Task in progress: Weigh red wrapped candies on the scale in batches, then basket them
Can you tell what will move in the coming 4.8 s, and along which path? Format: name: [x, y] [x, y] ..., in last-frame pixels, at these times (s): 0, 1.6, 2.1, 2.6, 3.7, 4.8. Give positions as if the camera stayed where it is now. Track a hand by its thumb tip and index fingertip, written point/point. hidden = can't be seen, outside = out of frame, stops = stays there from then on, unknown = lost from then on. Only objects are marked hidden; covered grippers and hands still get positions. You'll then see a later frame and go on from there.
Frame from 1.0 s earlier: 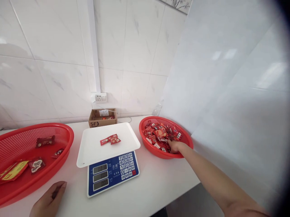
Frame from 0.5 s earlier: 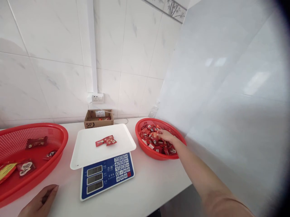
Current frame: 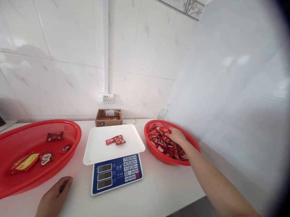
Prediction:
large square red snack packet: [165, 130] [110, 149] stops
red candy with long white label: hidden hidden hidden [162, 133] [119, 136] [119, 136]
right hand: [165, 134]/[165, 133] [167, 147]/[164, 146] [169, 153]/[164, 147] [163, 133]/[162, 131] [129, 136]/[128, 130] unknown

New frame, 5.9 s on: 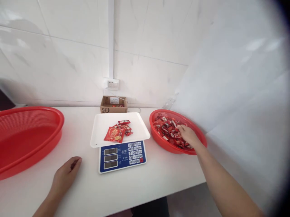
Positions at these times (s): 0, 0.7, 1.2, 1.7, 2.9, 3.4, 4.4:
small red wrapped candy: [175, 125] [177, 134] [179, 134] [151, 135] [128, 139] stops
left hand: [80, 161]/[80, 162] [79, 161]/[80, 163] [80, 161]/[80, 163] [80, 161]/[80, 163] [80, 161]/[80, 163] [71, 163]/[71, 160] [120, 139]/[119, 127]
right hand: [177, 127]/[175, 130] [176, 135]/[175, 132] [177, 134]/[176, 133] [152, 136]/[149, 131] [167, 144]/[167, 139] stops

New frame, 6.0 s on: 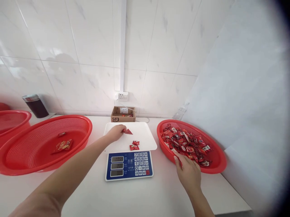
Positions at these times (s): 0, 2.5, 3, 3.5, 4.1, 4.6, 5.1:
dark red patterned snack packet: [127, 131] [80, 134] stops
red candy packet with white top: hidden hidden hidden [174, 128] [128, 134] [124, 134] [124, 134]
right hand: [176, 157]/[174, 152] [180, 138]/[177, 132] [177, 150]/[174, 141] [178, 130]/[177, 132] [132, 131]/[135, 135] [135, 128]/[137, 133] [136, 128]/[137, 131]

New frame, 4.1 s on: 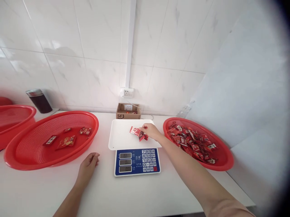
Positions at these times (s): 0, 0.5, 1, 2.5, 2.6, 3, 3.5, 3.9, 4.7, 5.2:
small red wrapped candy: hidden [147, 135] [147, 134] [139, 128] [139, 128] [139, 128] [139, 128] hidden hidden hidden
red candy packet with white label: hidden hidden hidden hidden hidden hidden [188, 133] [138, 144] [144, 146] [142, 153]
right hand: [140, 128]/[143, 132] [143, 126]/[145, 131] [144, 126]/[145, 128] [193, 143]/[190, 136] [197, 149]/[193, 138] [197, 141]/[195, 139] [185, 128]/[184, 125] [137, 136]/[134, 128] [140, 139]/[137, 134] [137, 146]/[139, 146]

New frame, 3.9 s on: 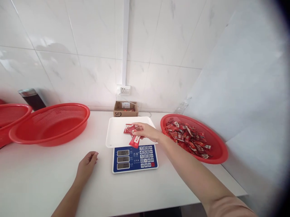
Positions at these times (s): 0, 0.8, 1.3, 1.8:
red candy packet with white label: [135, 141] [141, 143] [139, 150] [135, 137]
red-orange wrapped candy: hidden [132, 139] [132, 140] [139, 122]
right hand: [134, 134]/[131, 125] [138, 136]/[135, 132] [135, 143]/[136, 143] [138, 124]/[138, 122]

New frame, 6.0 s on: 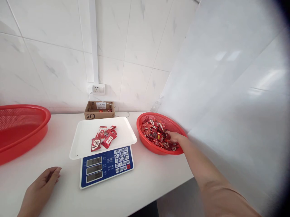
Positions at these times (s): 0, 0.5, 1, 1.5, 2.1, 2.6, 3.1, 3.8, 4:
long red snack packet: hidden hidden [159, 127] [123, 135] [124, 137] stops
red plastic mesh basket: [16, 131] [16, 131] [16, 131] [16, 131] [16, 131] [16, 131] outside outside outside

